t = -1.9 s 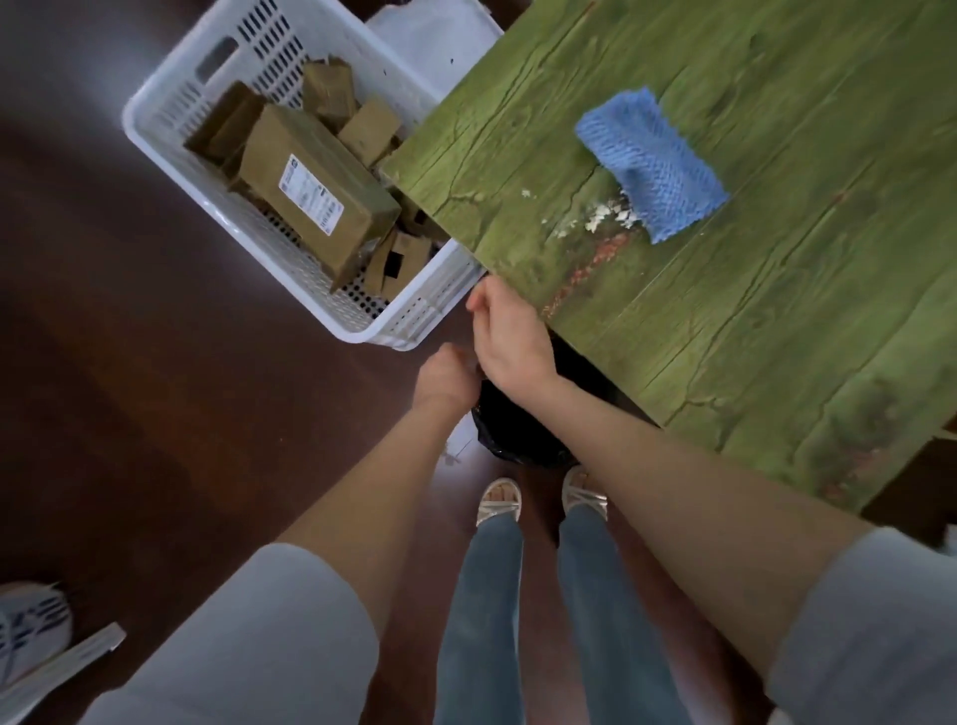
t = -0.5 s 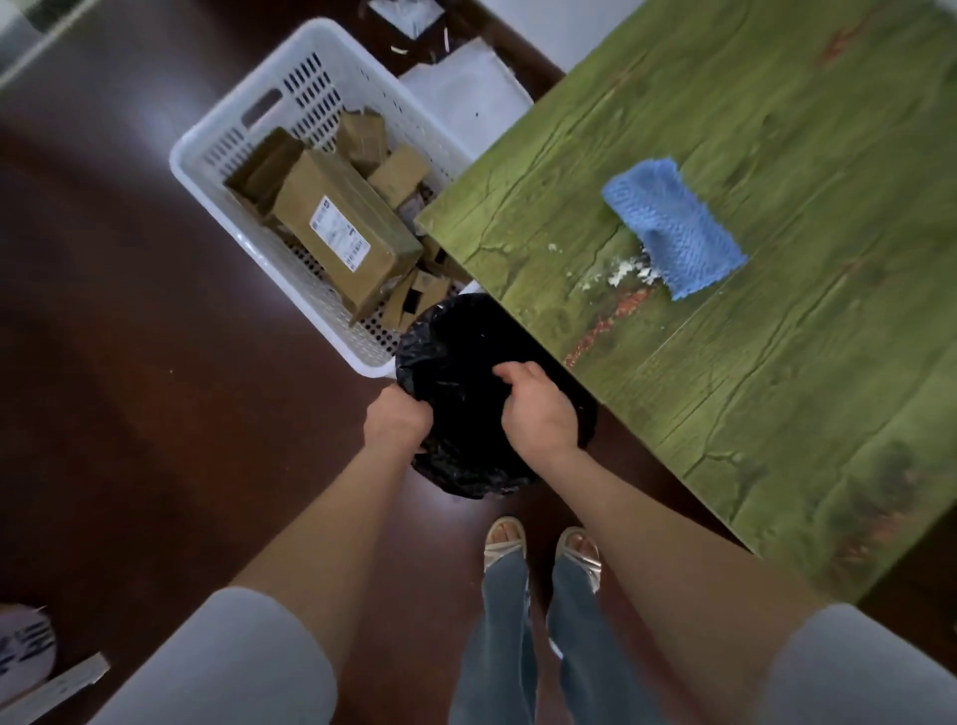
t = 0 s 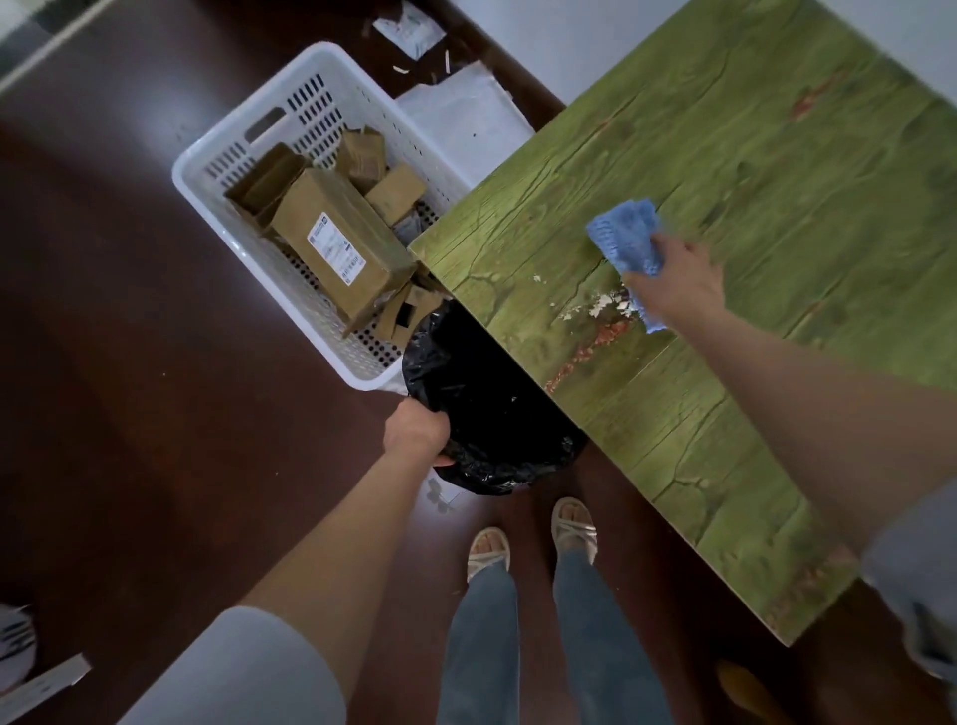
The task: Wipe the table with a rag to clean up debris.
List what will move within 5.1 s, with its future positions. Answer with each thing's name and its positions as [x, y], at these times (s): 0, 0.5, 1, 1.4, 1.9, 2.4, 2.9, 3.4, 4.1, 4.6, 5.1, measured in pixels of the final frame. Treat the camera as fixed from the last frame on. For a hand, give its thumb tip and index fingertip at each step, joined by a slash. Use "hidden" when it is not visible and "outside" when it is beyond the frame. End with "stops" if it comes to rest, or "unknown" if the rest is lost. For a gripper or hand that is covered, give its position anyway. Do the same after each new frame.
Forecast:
blue rag: [636, 254] [543, 295] [528, 236] [602, 180] [559, 282] [572, 204] [590, 273] [623, 237] [717, 270] [721, 203] [606, 233]
trash bin with black liner: [490, 401] [510, 391] [505, 392] [502, 393] [509, 401] [505, 407] [507, 415] [510, 417] [513, 410] [510, 407] [502, 396]
left hand: [442, 415]/[435, 413] [468, 400]/[459, 394] [462, 399]/[456, 388] [460, 397]/[456, 389] [466, 401]/[463, 392] [459, 408]/[458, 398] [459, 415]/[460, 404] [462, 418]/[461, 408] [468, 405]/[463, 396] [468, 403]/[463, 392] [468, 389]/[460, 379]
right hand: [633, 273]/[659, 232] [567, 309]/[561, 280] [546, 264]/[518, 232] [640, 199]/[614, 164] [587, 302]/[554, 272] [604, 221]/[583, 189] [610, 293]/[600, 260] [626, 287]/[637, 261] [718, 279]/[732, 226] [746, 210]/[740, 169] [620, 228]/[601, 213]

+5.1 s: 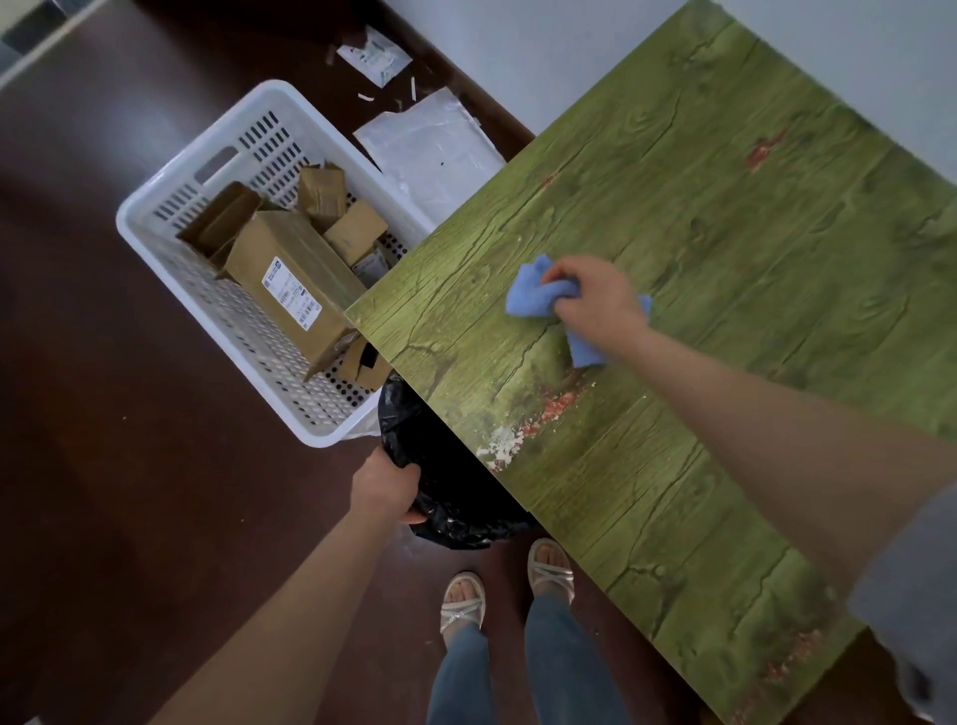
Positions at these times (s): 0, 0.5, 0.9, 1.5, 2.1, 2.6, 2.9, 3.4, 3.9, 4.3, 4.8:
blue rag: [550, 299] [490, 291] [590, 297] [450, 489] [499, 452] [439, 532] [442, 542] [456, 538] [465, 542] [468, 517] [477, 489]
trash bin with black liner: [449, 469] [445, 467] [454, 485] [447, 524] [457, 511] [435, 494] [432, 498] [435, 500] [435, 502] [450, 526] [456, 526]
left hand: [409, 466]/[404, 450] [407, 467]/[399, 447] [407, 488]/[402, 467] [410, 518]/[406, 500] [414, 524]/[407, 514] [391, 532]/[387, 511] [388, 534]/[385, 513] [401, 530]/[395, 513] [406, 532]/[399, 519] [412, 528]/[407, 516] [410, 527]/[409, 517]
right hand: [565, 294]/[545, 277] [516, 302]/[475, 280] [617, 318]/[594, 280] [469, 499]/[441, 470] [520, 499]/[491, 446] [468, 537]/[465, 499] [464, 532]/[461, 499] [477, 516]/[480, 490] [485, 511]/[483, 484] [490, 509]/[482, 485] [502, 477]/[495, 465]

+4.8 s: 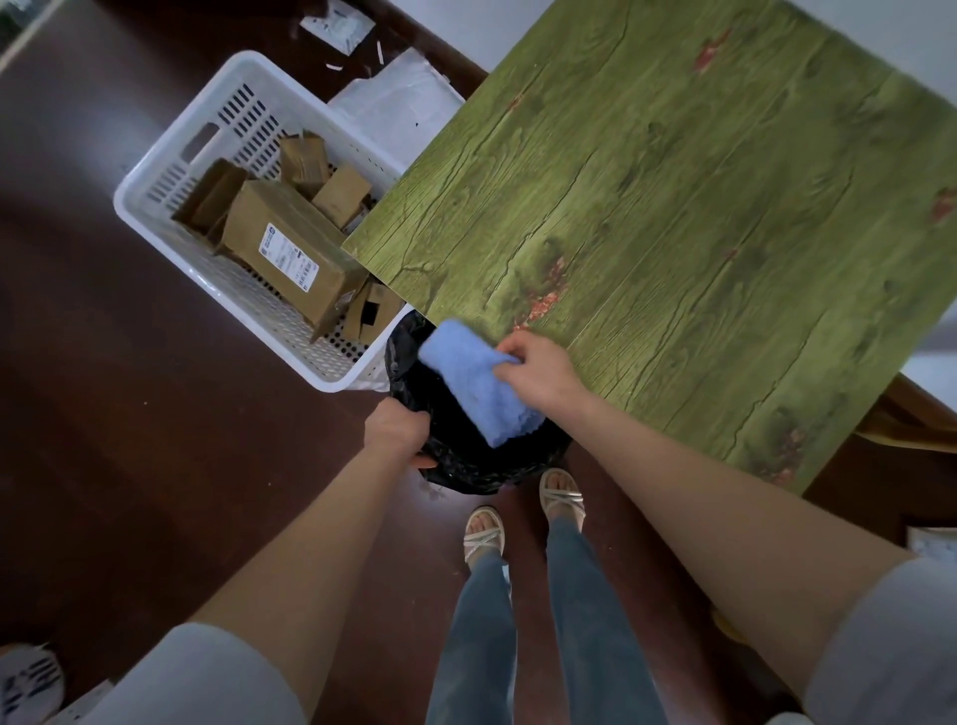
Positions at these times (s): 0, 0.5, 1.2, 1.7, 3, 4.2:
blue rag: [478, 381] [589, 286] [582, 169] [471, 234] [399, 287] [505, 356]
trash bin with black liner: [464, 419] [465, 407] [443, 371] [429, 365] [418, 352] [494, 428]
left hand: [423, 421]/[422, 417] [419, 414]/[414, 407] [409, 386]/[396, 376] [402, 379]/[388, 378] [377, 367]/[378, 367] [444, 448]/[439, 443]
right hand: [499, 368]/[492, 360] [588, 279]/[622, 238] [611, 190]/[594, 146] [521, 237]/[476, 217] [423, 299]/[381, 275] [549, 365]/[514, 345]

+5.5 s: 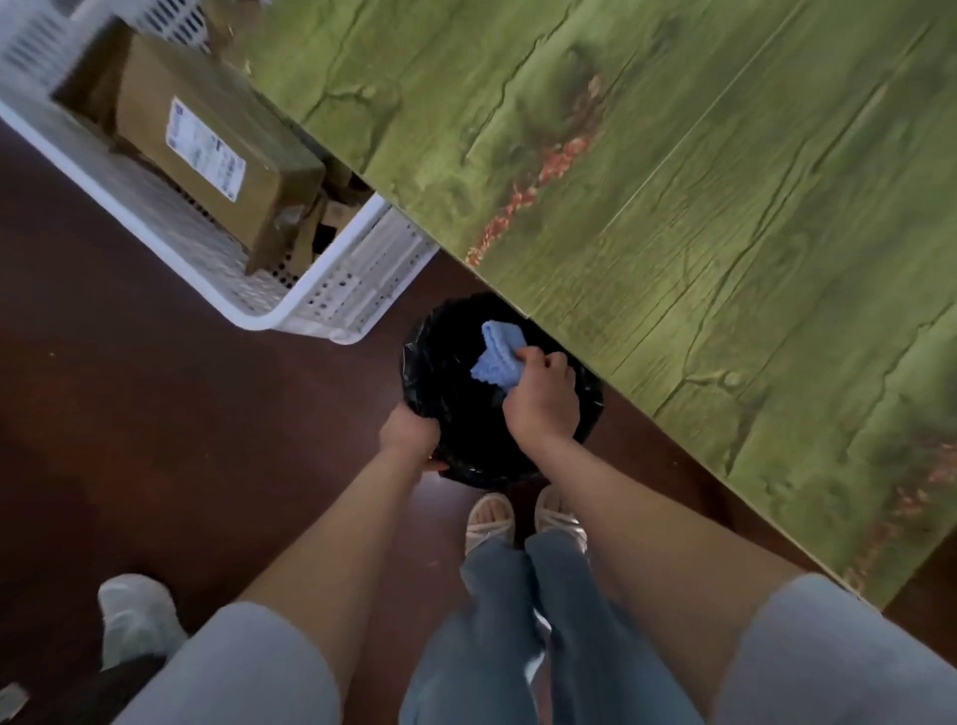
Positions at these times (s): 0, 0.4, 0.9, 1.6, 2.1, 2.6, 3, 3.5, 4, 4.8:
blue rag: [499, 354] [507, 348] [457, 364] outside outside outside outside outside outside outside
trash bin with black liner: [481, 392] [484, 370] [468, 388] stops
left hand: [435, 424]/[432, 414] [449, 404]/[440, 396] [428, 327]/[440, 348] [797, 96]/[796, 86] outside outside outside outside outside outside
right hand: [517, 389]/[523, 354] [527, 371]/[535, 345] [460, 381]/[472, 353] outside outside outside outside outside outside outside

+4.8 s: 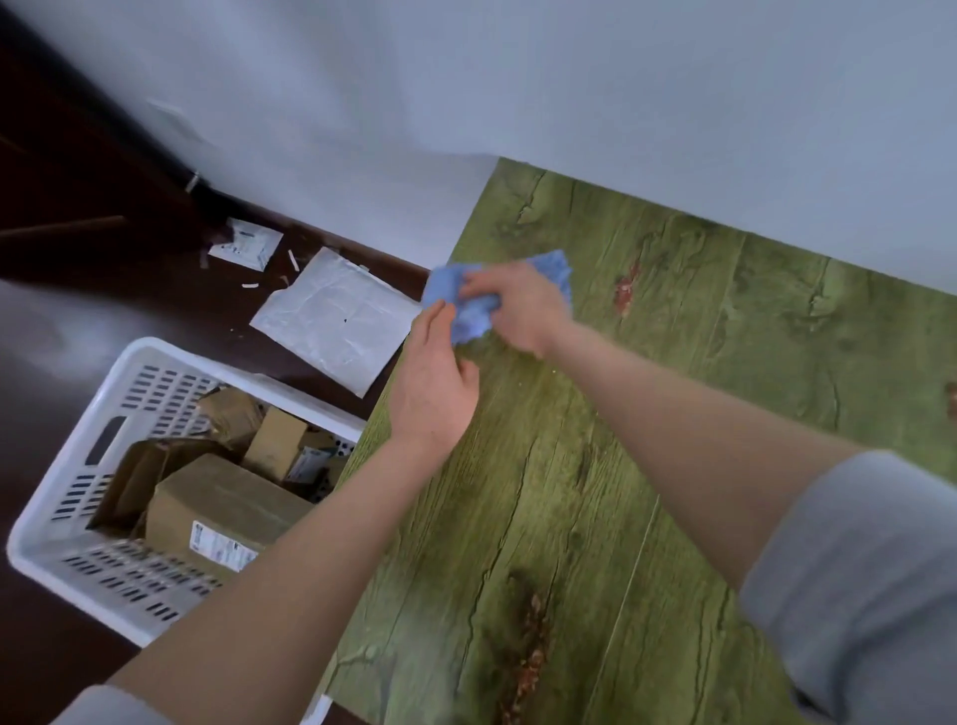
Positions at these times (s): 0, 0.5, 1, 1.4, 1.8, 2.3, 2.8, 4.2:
blue rag: [478, 296] [563, 290] [483, 518] [457, 338] [433, 543] [545, 464] [623, 591] [901, 629]
left hand: [460, 354]/[448, 297] [524, 369]/[522, 300] [464, 505]/[469, 481] [363, 437]/[368, 381] [393, 487]/[410, 438] [513, 495]/[526, 426] [603, 576]/[600, 559] [882, 648]/[899, 602]
right hand: [495, 306]/[458, 287] [597, 310]/[561, 281] [497, 502]/[457, 503] [475, 360]/[449, 324] [440, 520]/[418, 522] [561, 489]/[531, 462] [648, 577]/[614, 555] [930, 650]/[896, 574]

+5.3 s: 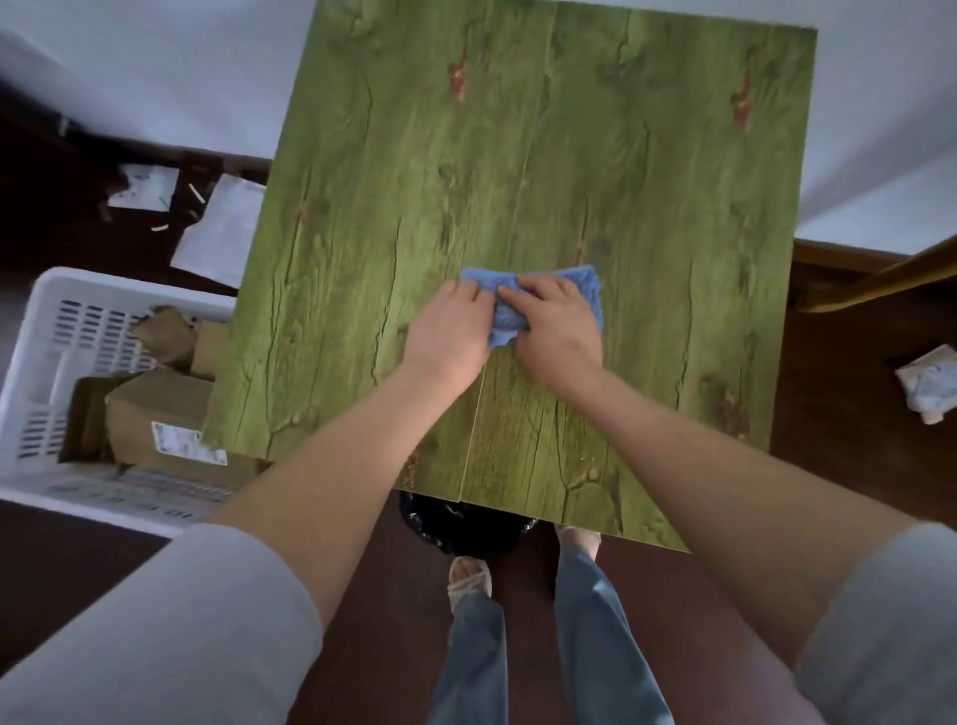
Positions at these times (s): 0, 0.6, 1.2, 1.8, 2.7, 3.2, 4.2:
blue rag: [516, 303] [411, 278] [382, 343] [333, 276] [245, 359] [346, 428] [455, 483]
left hand: [486, 336]/[485, 298] [377, 287]/[380, 261] [366, 354]/[359, 333] [313, 308]/[310, 285] [218, 387]/[222, 366] [334, 447]/[321, 420] [414, 485]/[442, 452]
right hand: [521, 320]/[504, 284] [430, 263]/[403, 244] [381, 336]/[379, 330] [364, 273]/[331, 249] [265, 336]/[233, 332] [360, 403]/[330, 405] [495, 493]/[459, 457]

